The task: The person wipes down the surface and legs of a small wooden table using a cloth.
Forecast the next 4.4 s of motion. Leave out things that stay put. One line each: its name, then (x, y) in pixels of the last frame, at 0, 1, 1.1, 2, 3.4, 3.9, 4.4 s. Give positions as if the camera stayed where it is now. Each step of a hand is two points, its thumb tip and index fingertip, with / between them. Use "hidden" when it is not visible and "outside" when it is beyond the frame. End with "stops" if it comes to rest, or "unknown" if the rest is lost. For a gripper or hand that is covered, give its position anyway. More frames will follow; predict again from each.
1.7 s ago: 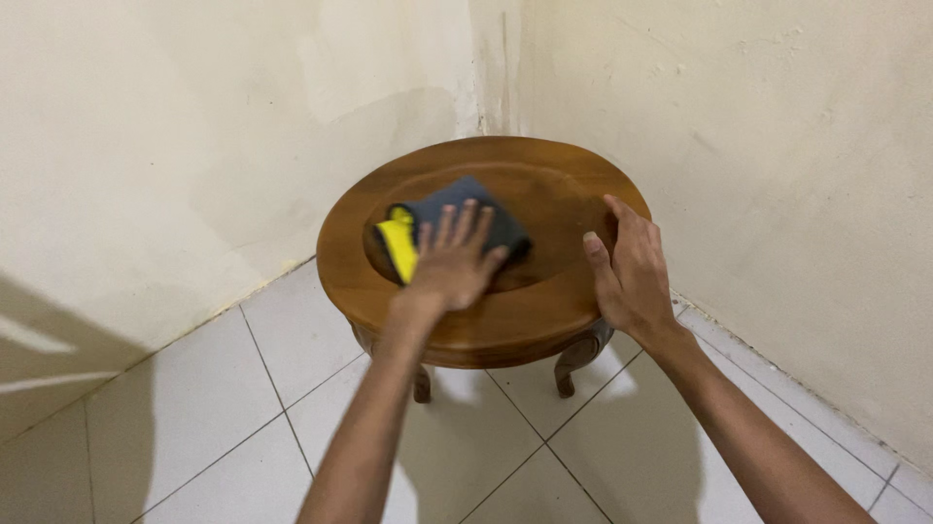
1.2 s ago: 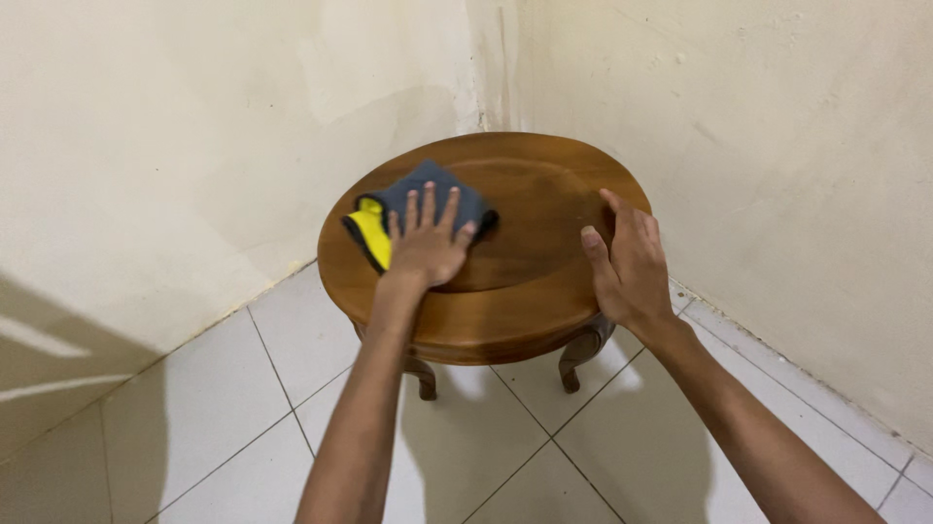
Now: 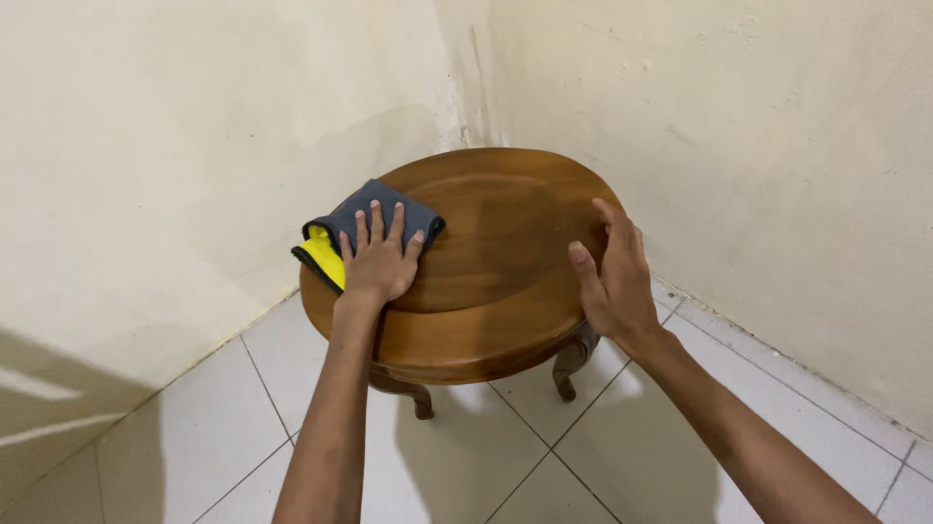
gray and yellow microfiber cloth: (367, 237) (551, 238) (554, 227) (444, 169) (375, 312) (546, 263) (549, 280)
left hand: (419, 234)/(397, 203) (604, 269)/(597, 221) (606, 254)/(599, 209) (492, 165)/(471, 138) (434, 326)/(408, 284) (601, 293)/(596, 248) (594, 322)/(594, 267)
right hand: (575, 245)/(601, 202) (671, 224)/(648, 192) (667, 224)/(648, 193) (501, 273)/(541, 218) (550, 248)/(563, 209) (665, 225)/(627, 194) (663, 236)/(629, 209)

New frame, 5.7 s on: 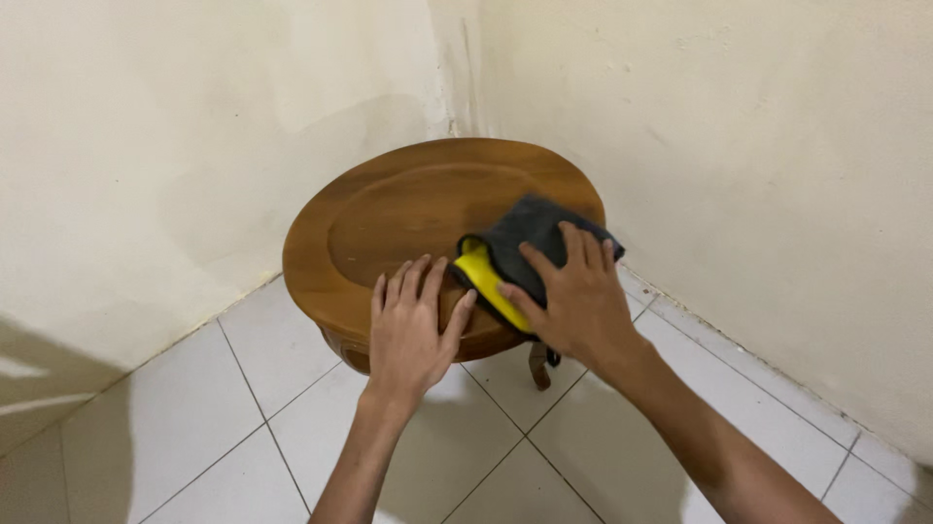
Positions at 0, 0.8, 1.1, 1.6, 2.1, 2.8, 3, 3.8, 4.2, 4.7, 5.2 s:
gray and yellow microfiber cloth: (534, 262) (457, 275) (422, 354) hidden hidden hidden hidden hidden hidden hidden hidden
left hand: (469, 295)/(440, 261) (426, 313)/(401, 295) (384, 361)/(376, 378) outside/(121, 355) unknown
right hand: (501, 292)/(528, 244) (457, 352)/(448, 308) (441, 398)/(431, 361) unknown

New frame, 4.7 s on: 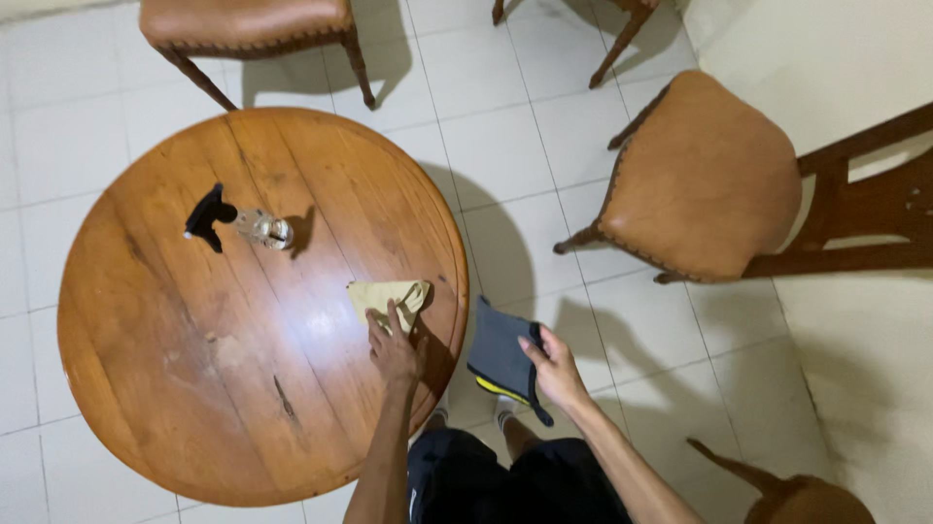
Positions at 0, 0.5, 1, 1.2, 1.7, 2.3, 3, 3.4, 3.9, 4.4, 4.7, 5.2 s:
gray and yellow microfiber cloth: (504, 354) (445, 301) (339, 240) stops
pale yellow cloth: (391, 303) (394, 297) (368, 302) (356, 296) (345, 292) (349, 313) (310, 319) (269, 302) (298, 313) stops
clear spray bottle with black trigger: (249, 224) (249, 224) (249, 224) (249, 224) (249, 224) (249, 224) (249, 224) (249, 224) (249, 224) (263, 222) (262, 231) (332, 297)
left hand: (424, 341)/(389, 301) (402, 344)/(404, 318) (365, 352)/(343, 336) (361, 342)/(347, 342) (364, 335)/(360, 340) (343, 353)/(330, 356) (330, 346)/(324, 349) (384, 355)/(375, 343) (356, 336)/(346, 322) (285, 239)/(253, 229) (276, 245)/(267, 237) (349, 307)/(353, 291)
right hand: (521, 340)/(517, 328) (481, 293)/(476, 284) (447, 271)/(457, 257) (412, 313)/(419, 294) (409, 308)/(405, 296) (420, 331)/(429, 326) (395, 323)/(405, 320) (392, 302)/(390, 314) (432, 322)/(446, 322) (384, 302)/(391, 299) (378, 294)/(384, 290) (370, 303)/(370, 270)

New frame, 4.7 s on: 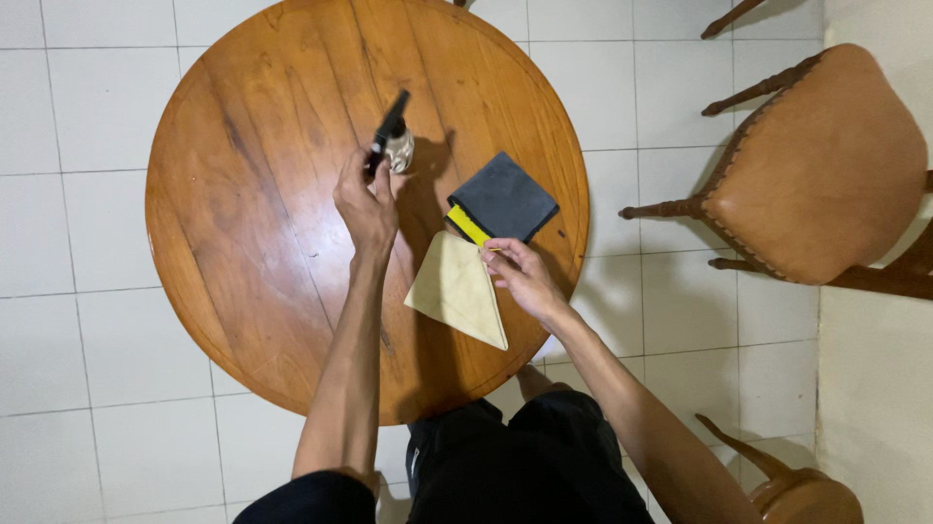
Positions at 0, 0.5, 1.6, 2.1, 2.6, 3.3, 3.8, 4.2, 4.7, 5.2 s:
clear spray bottle with black trigger: (394, 143) (472, 256) (533, 337) (517, 339) (503, 349) (498, 337) (490, 340) (490, 326) (478, 328) (470, 328)
left hand: (381, 162)/(371, 149) (467, 267)/(473, 247) (541, 381)/(510, 331) (526, 387)/(494, 346) (515, 386)/(484, 354) (501, 380)/(472, 345) (495, 382)/(466, 350) (491, 370)/(464, 339) (486, 365)/(458, 334) (480, 367)/(451, 335)
right hand: (487, 253)/(486, 247) (488, 266)/(489, 223) (547, 286)/(541, 281) (525, 285)/(515, 280) (510, 279)/(498, 294) (520, 269)/(500, 287) (501, 277)/(494, 284) (506, 262)/(496, 277) (486, 266)/(484, 274) (474, 271)/(471, 274)

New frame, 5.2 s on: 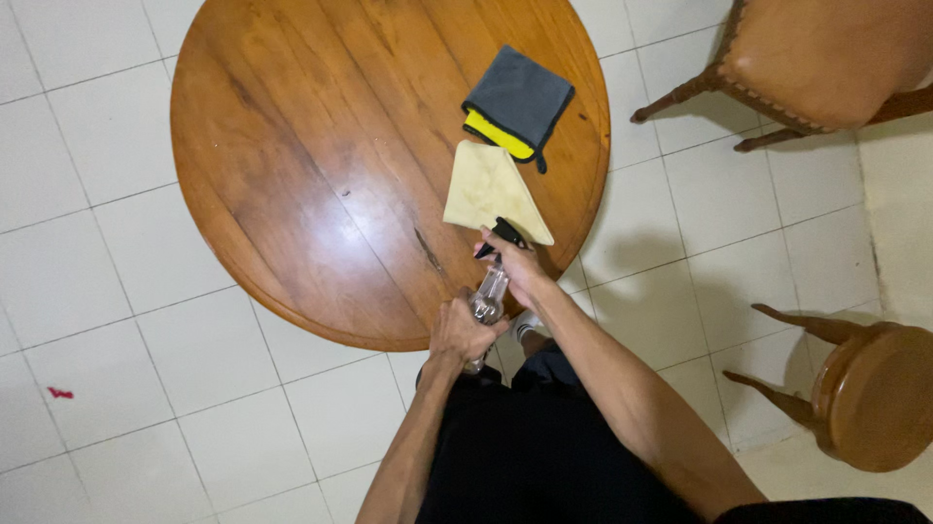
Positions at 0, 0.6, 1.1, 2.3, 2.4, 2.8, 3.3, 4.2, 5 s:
pale yellow cloth: (491, 191) (491, 191) (491, 191) (498, 205) (498, 207) (502, 208) (497, 221) (497, 249) (555, 307)
clear spray bottle with black trigger: (491, 291) (525, 301) (524, 287) (438, 247) (428, 240) (410, 219) (396, 253) stops
left hand: (506, 328)/(474, 301) (531, 338)/(500, 311) (528, 327)/(498, 308) (464, 251)/(434, 231) (455, 242)/(426, 222) (442, 226)/(390, 202) (468, 286)/(458, 280) (484, 273)/(477, 274) (524, 288)/(520, 282)
right hand: (486, 234)/(484, 237) (524, 239)/(523, 250) (520, 230)/(518, 242) (544, 232)/(553, 225) (549, 239)/(556, 228) (553, 250)/(561, 234) (536, 280)/(534, 266) (513, 244)/(533, 229) (588, 295)/(567, 283)

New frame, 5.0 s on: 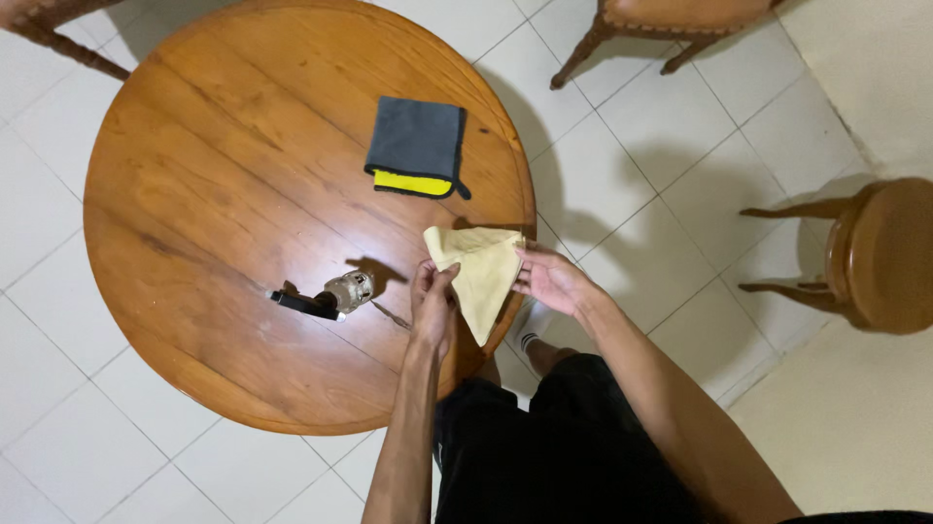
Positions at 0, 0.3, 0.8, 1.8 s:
pale yellow cloth: (478, 272) (489, 283) (566, 336) (676, 450)
left hand: (455, 267)/(451, 264) (464, 282)/(450, 267) (552, 345)/(558, 309) (672, 400)/(662, 401)
right hand: (513, 248)/(497, 246) (520, 291)/(538, 241) (574, 355)/(582, 329) (745, 476)/(731, 447)

